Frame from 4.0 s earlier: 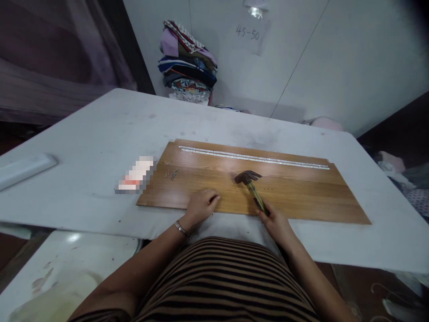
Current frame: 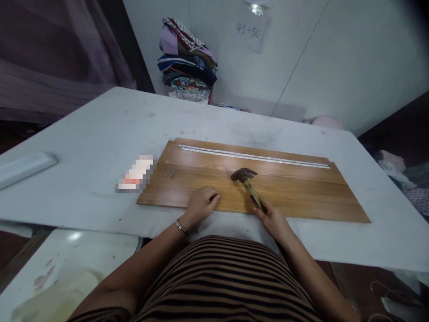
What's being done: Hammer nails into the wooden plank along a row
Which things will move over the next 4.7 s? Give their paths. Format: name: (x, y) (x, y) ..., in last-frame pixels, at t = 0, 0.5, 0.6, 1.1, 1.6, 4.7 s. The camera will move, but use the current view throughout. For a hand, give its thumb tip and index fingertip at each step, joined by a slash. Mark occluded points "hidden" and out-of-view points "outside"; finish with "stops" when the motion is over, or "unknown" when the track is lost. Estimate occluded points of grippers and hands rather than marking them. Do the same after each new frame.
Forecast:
left hand: (217, 196)/(218, 199) (217, 196)/(218, 199) (217, 195)/(218, 199) (217, 196)/(218, 199) (217, 196)/(218, 199) (166, 164)/(163, 169)

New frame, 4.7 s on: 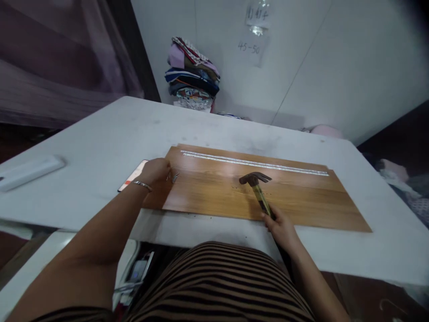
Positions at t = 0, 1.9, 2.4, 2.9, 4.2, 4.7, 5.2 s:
claw hammer with yellow and black handle: hidden (262, 205) (261, 208) hidden (246, 192) (250, 189) (257, 191)
small metal nail: hidden hidden (199, 172) (216, 180) (237, 198) (240, 196) (239, 188)
left hand: (168, 169)/(165, 174) (197, 173)/(196, 176) (192, 173)/(192, 176) (210, 181)/(210, 184) (239, 199)/(234, 202) (244, 197)/(238, 198) unknown

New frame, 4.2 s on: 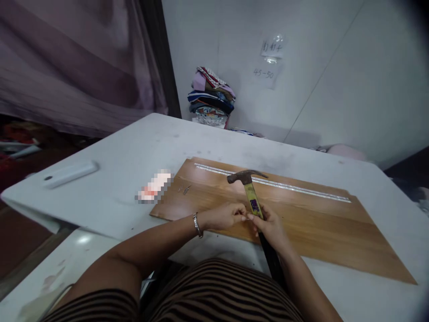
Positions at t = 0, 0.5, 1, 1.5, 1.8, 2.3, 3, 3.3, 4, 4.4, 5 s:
claw hammer with yellow and black handle: (256, 211) (261, 209) (267, 212) (282, 228) (282, 232) (281, 232) (280, 232) stops
small metal nail: (246, 216) (250, 216) (250, 206) (249, 198) (253, 200) (253, 201) (253, 204) stops
right hand: (246, 214)/(249, 210) (250, 213)/(255, 208) (260, 213)/(262, 213) (277, 232)/(276, 229) (277, 236)/(275, 230) (277, 237)/(275, 231) (276, 238)/(274, 232) (275, 239)/(273, 232) (277, 246)/(274, 232) stops

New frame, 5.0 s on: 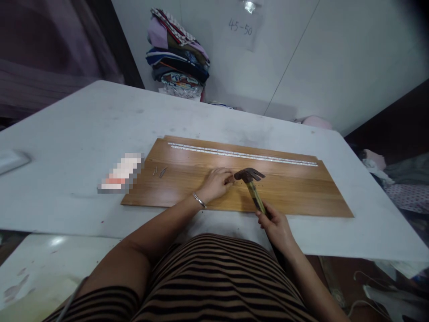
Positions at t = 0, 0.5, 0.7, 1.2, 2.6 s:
left hand: (230, 182)/(235, 180) (196, 176)/(198, 178) stops

